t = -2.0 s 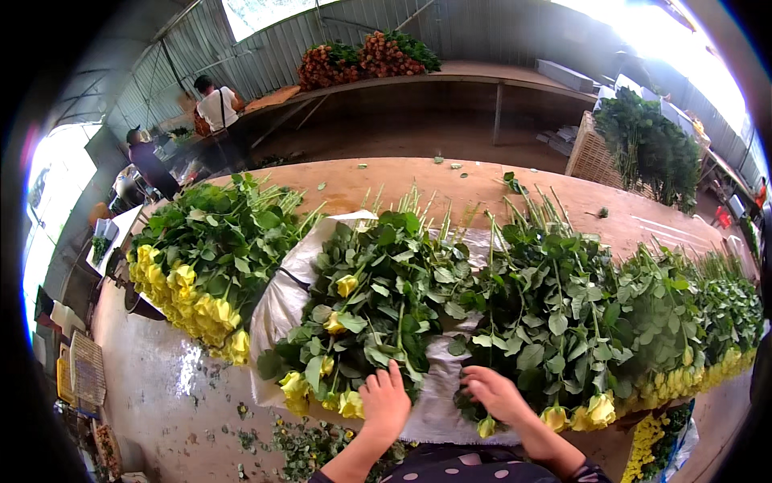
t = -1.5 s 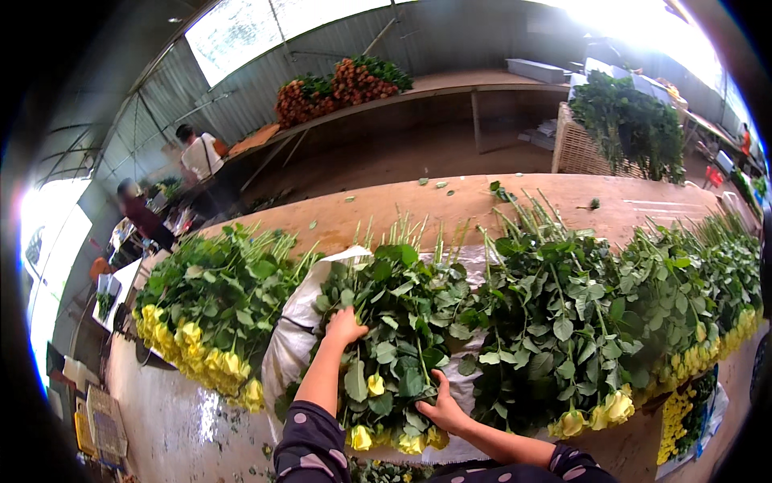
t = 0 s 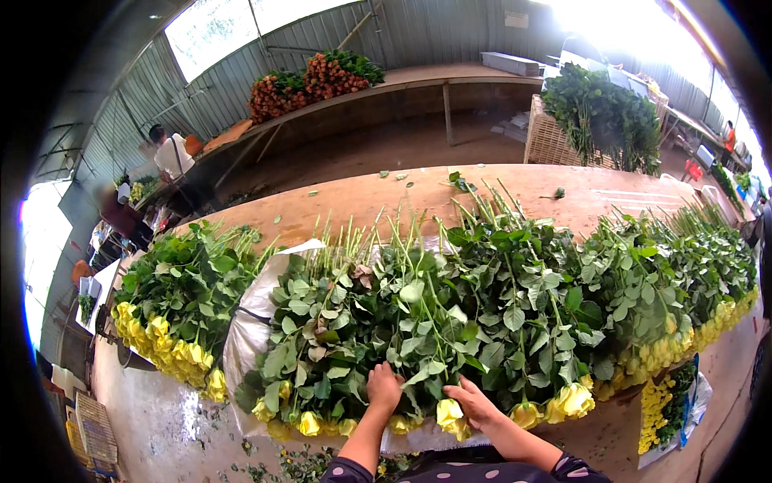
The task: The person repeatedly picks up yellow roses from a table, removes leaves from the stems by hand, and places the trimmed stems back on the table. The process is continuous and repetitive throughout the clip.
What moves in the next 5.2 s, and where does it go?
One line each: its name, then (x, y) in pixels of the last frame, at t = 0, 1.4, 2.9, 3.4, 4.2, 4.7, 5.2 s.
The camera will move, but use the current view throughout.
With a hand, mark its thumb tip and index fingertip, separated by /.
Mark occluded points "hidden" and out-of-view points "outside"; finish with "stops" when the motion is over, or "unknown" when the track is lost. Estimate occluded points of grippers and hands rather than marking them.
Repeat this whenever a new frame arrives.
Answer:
bunch of yellow roses: (432, 344) (420, 356) (538, 328) hidden hidden hidden hidden
bunch of yellow roses: hidden hidden hidden (430, 373) (428, 374) (437, 369) (602, 290)
left hand: (399, 378)/(386, 367) (414, 416)/(407, 399) (411, 421)/(394, 398) (433, 422)/(415, 400) (433, 419)/(431, 417) (429, 430)/(437, 428) (455, 430)/(458, 426)
right hand: (445, 386)/(441, 375) (438, 409)/(433, 399) (575, 426)/(569, 400) (684, 322)/(700, 297) (446, 414)/(449, 392) (468, 408)/(475, 382) (604, 381)/(597, 375)

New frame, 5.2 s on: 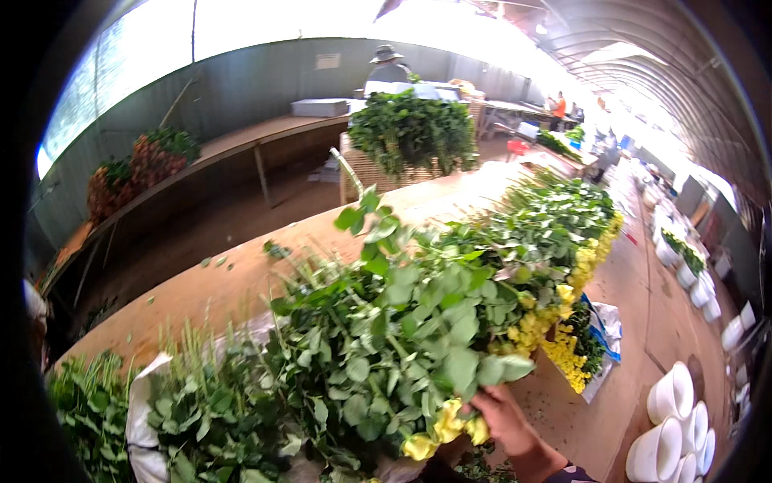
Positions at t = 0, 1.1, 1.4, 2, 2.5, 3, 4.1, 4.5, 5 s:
yellow rose stem: hidden (328, 423) (345, 393) hidden hidden hidden hidden hidden hidden
yellow rose stem: hidden (309, 438) (296, 439) (319, 434) (505, 273) hidden hidden hidden hidden
bunch of yellow roses: hidden hidden hidden hidden hidden (266, 442) (298, 442) hidden hidden
yellow rose stem: hidden hidden hidden hidden hidden hidden hidden (291, 444) (423, 319)
left hand: outside/(368, 480) outside/(353, 478) outside outside/(278, 482) outside outside/(278, 479) outside/(297, 481) outside (366, 480)/(340, 463)
right hand: (472, 393)/(462, 390) (359, 468)/(351, 431) (381, 430)/(367, 410) (340, 466)/(334, 458) (538, 304)/(540, 279) (567, 235)/(567, 222) (332, 468)/(329, 456) (335, 467)/(338, 444) (454, 372)/(462, 340)

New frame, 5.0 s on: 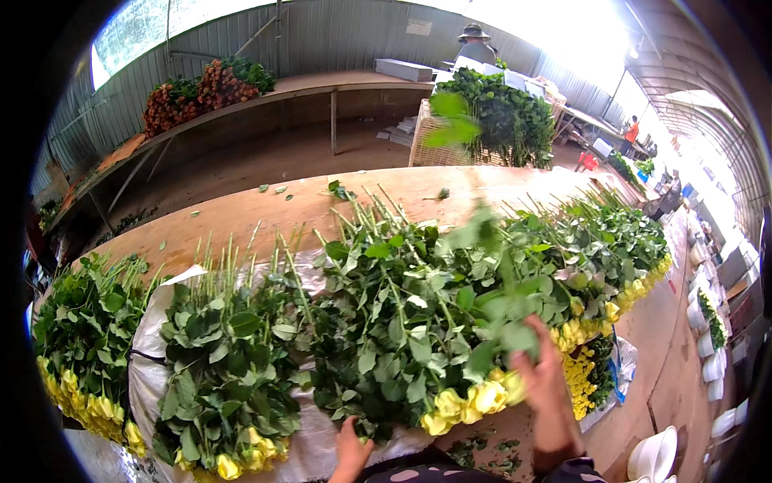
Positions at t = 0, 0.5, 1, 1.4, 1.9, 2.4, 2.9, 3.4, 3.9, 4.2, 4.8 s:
yellow rose stem: (332, 362) (333, 379) (352, 377) (338, 383) (327, 395) (327, 395) hidden hidden hidden hidden hidden
yellow rose stem: hidden hidden (189, 401) (242, 408) (372, 355) (412, 339) stops
bunch of yellow roses: hidden hidden hidden hidden hidden hidden (253, 380) (275, 360) (303, 355) (322, 351) (338, 367)
left hand: (371, 441)/(351, 418) (351, 452)/(340, 438) (205, 442)/(189, 426) (252, 462)/(250, 444) (255, 439)/(244, 421) (213, 436)/(210, 421) (210, 437)/(211, 423) (221, 440)/(218, 424) (319, 451)/(294, 424) (332, 451)/(309, 436) (262, 444)/(277, 427)
right hand: (511, 351)/(524, 321) (354, 423)/(348, 411) (365, 411)/(360, 399) (346, 425)/(349, 405) (406, 400)/(401, 378) (329, 407)/(322, 395) (266, 403)/(267, 403) (287, 388)/(287, 382) (300, 400)/(308, 400) (342, 392)/(339, 392) (346, 413)/(353, 414)

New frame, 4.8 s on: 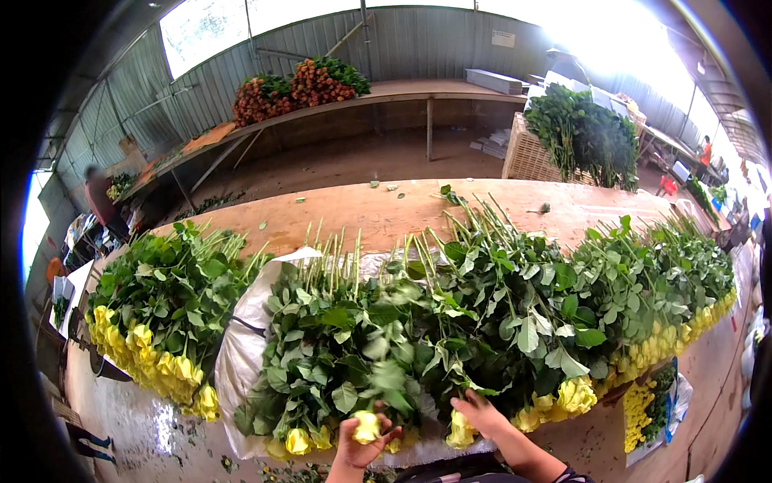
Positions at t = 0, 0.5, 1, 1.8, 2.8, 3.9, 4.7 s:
bunch of yellow roses: (450, 356) (442, 361) (443, 360) (464, 347) (440, 356) (465, 361) (725, 249)
yellow rose stem: (384, 356) (406, 367) (417, 370) (363, 359) (371, 367) (378, 360) hidden
left hand: (361, 423)/(379, 409) (408, 436)/(419, 431) (428, 440)/(426, 433) (331, 423)/(347, 413) (352, 430)/(371, 414) (365, 427)/(375, 409) (479, 410)/(465, 394)
right hand: (452, 400)/(453, 403) (440, 418)/(444, 418) (438, 414)/(431, 407) (472, 389)/(470, 394) (442, 402)/(432, 402) (487, 413)/(475, 406) (741, 288)/(738, 281)

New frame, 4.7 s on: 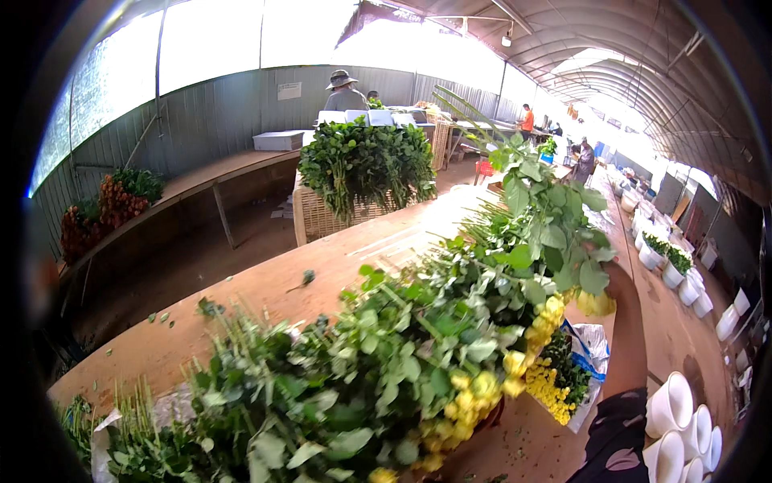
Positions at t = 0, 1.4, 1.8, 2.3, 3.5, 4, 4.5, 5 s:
bunch of yellow roses: hidden outside outside (201, 395) hidden hidden hidden hidden
yellow rose stem: hidden hidden hidden hidden outside outside (296, 394) (502, 251)
right hand: (597, 252)/(588, 244) outside outside (233, 423)/(231, 419) (556, 233)/(554, 213) outside (349, 466)/(348, 435) (537, 275)/(533, 256)

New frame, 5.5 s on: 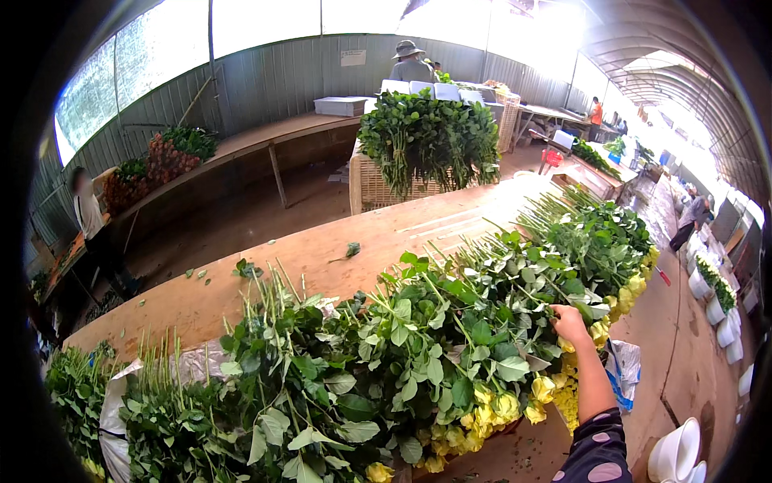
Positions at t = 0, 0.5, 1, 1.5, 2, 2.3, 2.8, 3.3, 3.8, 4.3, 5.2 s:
yellow rose stem: hidden (216, 472) (239, 474) (249, 471) (358, 387) (580, 253) hidden hidden hidden hidden hidden
yellow rose stem: hidden hidden (218, 478) (231, 471) (225, 474) (221, 477) (214, 480) outside (253, 462) (403, 366) hidden
bunch of yellow roses: hidden hidden hidden hidden hidden hidden hidden (206, 440) (211, 466) (217, 464) (230, 461)
right hand: (554, 319)/(551, 307) (485, 387)/(482, 375) outside outside (397, 480)/(398, 444) (612, 304)/(614, 281) outside outside outside (441, 451)/(441, 424) outside

